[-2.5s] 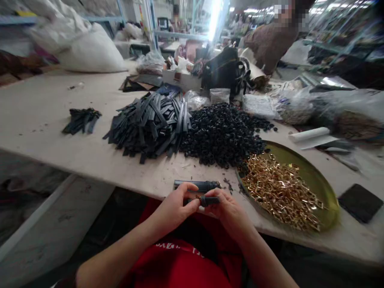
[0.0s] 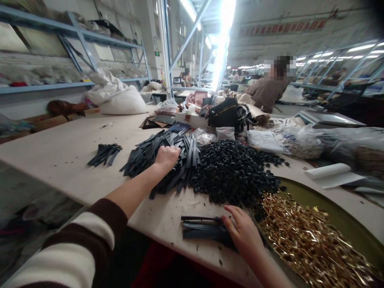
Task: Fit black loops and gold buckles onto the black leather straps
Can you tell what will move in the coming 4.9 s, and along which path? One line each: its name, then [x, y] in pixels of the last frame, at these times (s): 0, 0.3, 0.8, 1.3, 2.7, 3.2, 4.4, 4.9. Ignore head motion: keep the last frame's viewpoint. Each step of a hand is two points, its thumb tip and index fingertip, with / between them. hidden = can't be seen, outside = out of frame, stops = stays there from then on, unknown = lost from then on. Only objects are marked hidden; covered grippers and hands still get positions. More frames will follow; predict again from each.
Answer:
black leather strap: hidden [217, 227] outside [187, 244] [212, 233] [220, 239] [233, 243] [214, 240]
gold buckle: hidden hidden hidden hidden hidden hidden [248, 246] [227, 247]
small black loop: hidden hidden hidden hidden [222, 229] [222, 239] hidden hidden
left hand: [178, 152]/[178, 154] [203, 255]/[217, 250] [211, 258]/[217, 243] [201, 223]/[204, 224] [212, 238]/[211, 247] [219, 242]/[218, 254] [236, 248]/[237, 251] [218, 250]/[218, 250]
right hand: [225, 215]/[222, 208] [240, 217]/[226, 216] [217, 230]/[213, 244] [223, 195]/[224, 191] [222, 224]/[219, 227] [227, 234]/[226, 237] [252, 247]/[249, 249] [230, 244]/[226, 249]

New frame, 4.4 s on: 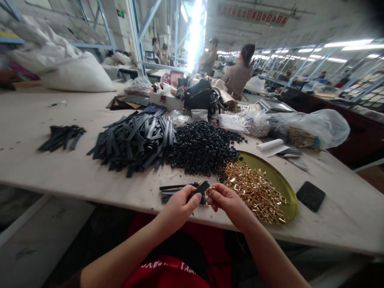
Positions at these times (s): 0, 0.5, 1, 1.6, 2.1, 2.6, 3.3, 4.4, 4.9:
black leather strap: [198, 192] [185, 195] [182, 189] [186, 203] [188, 214] [189, 204] [190, 203] [188, 188] [193, 194]
gold buckle: [208, 192] [194, 197] [189, 194] [193, 197] [184, 215] [185, 205] [184, 207] hidden hidden
left hand: [200, 194]/[200, 198] [187, 200]/[188, 202] [187, 191]/[187, 197] [182, 206]/[184, 213] [188, 221]/[183, 229] [189, 210]/[185, 219] [185, 211]/[184, 220] [188, 190]/[189, 194] [192, 196]/[193, 203]
right hand: [210, 191]/[209, 195] [196, 193]/[193, 199] [191, 198]/[188, 196] [195, 196]/[197, 193] [189, 212]/[190, 217] [193, 196]/[193, 206] [187, 204]/[186, 207] [207, 173]/[207, 175] [198, 191]/[201, 191]

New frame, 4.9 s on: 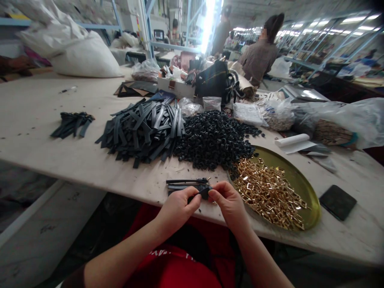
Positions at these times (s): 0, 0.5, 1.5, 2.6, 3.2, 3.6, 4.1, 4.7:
black leather strap: [202, 193] [200, 216] [197, 200] [194, 231] [196, 192] [179, 185] hidden hidden
black leather strap: hidden hidden hidden hidden hidden hidden [175, 184] [173, 200]
small black loop: [208, 192] [198, 216] [199, 200] hidden hidden hidden hidden hidden
left hand: [201, 195]/[202, 203] [191, 222]/[196, 209] [197, 203]/[198, 201] [191, 234]/[187, 249] [196, 195]/[194, 204] [153, 156]/[151, 153] [181, 187]/[171, 189] [186, 185]/[191, 179]
right hand: [209, 191]/[211, 191] [199, 219]/[199, 214] [200, 192]/[200, 195] [200, 232]/[198, 233] [200, 192]/[194, 190] [197, 180]/[195, 177] [206, 166]/[205, 166] [204, 165]/[203, 167]

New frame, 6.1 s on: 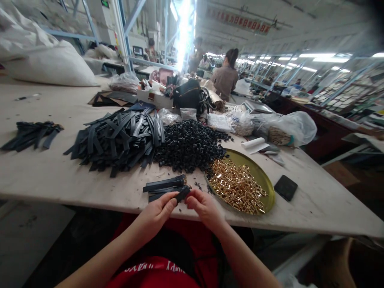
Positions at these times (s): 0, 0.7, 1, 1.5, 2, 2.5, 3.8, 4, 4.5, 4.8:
black leather strap: [181, 195] [193, 186] [193, 184] [188, 195] [180, 206] [184, 202] [169, 186] [173, 186] [173, 193] [175, 192]
gold buckle: hidden [216, 172] [198, 180] [187, 194] [176, 206] [175, 205] hidden hidden hidden hidden
small black loop: hidden hidden hidden hidden hidden hidden hidden [179, 181] [177, 190] [177, 191]
left hand: [177, 201]/[180, 195] [191, 188]/[189, 197] [192, 187]/[191, 194] [187, 202]/[187, 208] [180, 210]/[178, 218] [181, 206]/[176, 216] [171, 182]/[171, 191] [172, 185]/[172, 194] [172, 196]/[174, 203] [173, 196]/[172, 206]
right hand: [188, 196]/[186, 198] [216, 175]/[217, 177] [199, 179]/[202, 183] [187, 199]/[187, 197] [183, 201]/[183, 208] [180, 204]/[183, 206] [190, 171]/[186, 167] [181, 185]/[177, 181] [179, 189]/[176, 182] [182, 192]/[175, 182]

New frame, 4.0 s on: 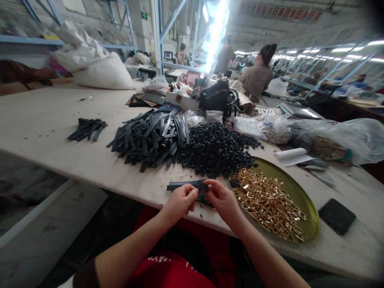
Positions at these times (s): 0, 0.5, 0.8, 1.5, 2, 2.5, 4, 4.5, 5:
black leather strap: [199, 190] [199, 197] [200, 197] [202, 195] [200, 208] [204, 209] [200, 221] [200, 224] [200, 189]
gold buckle: hidden hidden hidden hidden hidden hidden [211, 216] [212, 224] [208, 190]
small black loop: [205, 186] [202, 195] [203, 196] [205, 193] [203, 201] [201, 209] hidden hidden hidden
left hand: [198, 189]/[197, 198] [198, 200]/[199, 207] [198, 200]/[196, 210] [200, 200]/[199, 208] [199, 211]/[202, 214] [197, 208]/[194, 200] [202, 226]/[205, 219] [199, 228]/[200, 242] [200, 193]/[196, 201]
right hand: [207, 190]/[202, 185] [205, 194]/[202, 186] [208, 198]/[201, 186] [209, 190]/[201, 186] [204, 205]/[199, 197] [215, 201]/[203, 207] [205, 218]/[203, 217] [204, 225]/[198, 214] [203, 190]/[199, 185]

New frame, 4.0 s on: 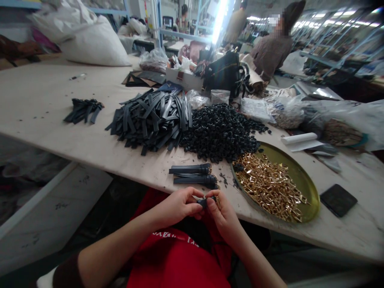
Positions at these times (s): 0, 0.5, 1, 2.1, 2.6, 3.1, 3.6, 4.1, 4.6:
black leather strap: [202, 202] [202, 205] [203, 172] hidden hidden hidden hidden hidden hidden
black leather strap: hidden hidden hidden [180, 207] [180, 194] [190, 182] [205, 176] [206, 187] [211, 179]
gold buckle: [213, 198] [214, 205] [211, 174] hidden hidden hidden hidden hidden hidden
small black loop: hidden hidden hidden hidden hidden [235, 159] [213, 175] [207, 186] [206, 182]
left hand: [204, 208]/[207, 201] [201, 209]/[201, 222] [202, 176]/[198, 184] [197, 193]/[201, 186] [193, 177]/[197, 172] [202, 170]/[202, 176] [203, 181]/[202, 190] [204, 190]/[203, 200] [210, 184]/[211, 175]
right hand: [207, 200]/[205, 199] [206, 206]/[200, 196] [205, 173]/[201, 169] [198, 176]/[198, 184] [231, 163]/[233, 160] [234, 159]/[235, 161] [217, 170]/[211, 181] [210, 185]/[209, 190] [221, 180]/[218, 182]

